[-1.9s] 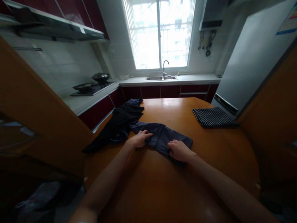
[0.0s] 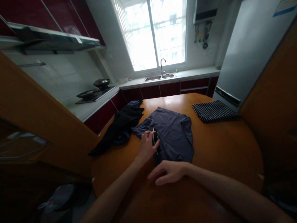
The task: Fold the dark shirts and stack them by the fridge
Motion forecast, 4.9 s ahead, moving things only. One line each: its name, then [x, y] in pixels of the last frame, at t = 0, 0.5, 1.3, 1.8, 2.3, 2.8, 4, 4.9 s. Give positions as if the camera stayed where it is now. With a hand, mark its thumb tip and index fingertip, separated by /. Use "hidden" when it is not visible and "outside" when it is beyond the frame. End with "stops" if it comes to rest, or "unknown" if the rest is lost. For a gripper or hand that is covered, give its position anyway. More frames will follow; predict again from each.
dark gray-blue shirt: [171, 133] [168, 136] [142, 124] [125, 116] [123, 119] stops
black shirt with white stripes: [214, 111] [214, 111] [214, 111] [214, 111] [214, 111] [209, 113] [183, 141] [176, 136]
right hand: [156, 187]/[147, 183] [182, 123]/[174, 130] [201, 116]/[193, 118] [194, 117]/[190, 121] [193, 120]/[192, 119] [196, 122]/[196, 123] [213, 119]/[212, 121] [202, 127]/[201, 126]

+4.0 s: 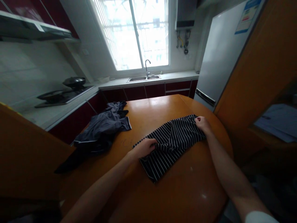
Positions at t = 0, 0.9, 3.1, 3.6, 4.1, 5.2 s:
black shirt with white stripes: [169, 142] [163, 138] hidden [98, 112] [100, 130] [100, 130]
left hand: [152, 142]/[156, 141] [161, 143]/[166, 143] unknown
right hand: [195, 119]/[195, 120] [186, 127]/[185, 125] [206, 118]/[203, 115] [195, 121]/[193, 120] [190, 123]/[189, 123] [168, 134]/[169, 128]

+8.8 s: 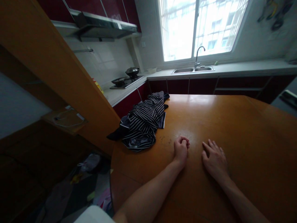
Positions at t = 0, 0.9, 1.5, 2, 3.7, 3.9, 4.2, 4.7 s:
black shirt with white stripes: [145, 118] [145, 118] [147, 117] [157, 123] [180, 136] [188, 134] [201, 135] [209, 139]
left hand: [187, 142]/[188, 142] [178, 138]/[180, 134] [152, 139]/[152, 135] [179, 151]/[180, 148] [153, 135]/[156, 135] [170, 144]/[173, 144] [185, 161]/[188, 159] [193, 175]/[203, 164]

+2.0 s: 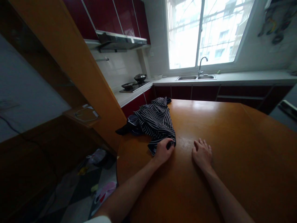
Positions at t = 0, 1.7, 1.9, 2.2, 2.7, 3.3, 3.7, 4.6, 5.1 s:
black shirt with white stripes: [156, 121] [175, 133] [182, 132] [193, 133] [198, 136] stops
left hand: [173, 144]/[174, 142] [154, 131]/[156, 131] [166, 139]/[169, 139] [177, 152]/[180, 151] [183, 164]/[191, 155] [187, 167]/[197, 167] [184, 163]/[194, 165] [185, 160]/[189, 160] [184, 163]/[189, 162]

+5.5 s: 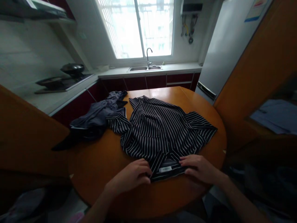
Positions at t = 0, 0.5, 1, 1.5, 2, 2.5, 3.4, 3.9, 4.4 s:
left hand: [150, 173]/[151, 175] [163, 174]/[167, 157] [134, 141]/[135, 137] [129, 151]/[126, 154] [144, 126]/[144, 121] [143, 127]/[144, 122] [142, 126]/[142, 121] [143, 125]/[144, 120] [135, 137]/[135, 129]
right hand: [186, 166]/[180, 163] [177, 171]/[172, 155] [192, 133]/[188, 128] [203, 128]/[203, 131] [174, 107]/[175, 108] [157, 102]/[160, 102] [185, 105]/[186, 106] [199, 120]/[198, 120] [200, 123]/[200, 118]

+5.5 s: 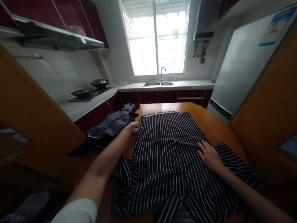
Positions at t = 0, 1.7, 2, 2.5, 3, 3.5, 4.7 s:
right hand: [199, 151]/[198, 144] [188, 112]/[190, 111] [191, 113]/[191, 110] [189, 112]/[189, 110] [188, 111]/[190, 111] [169, 118]/[172, 115] [183, 114]/[184, 110]

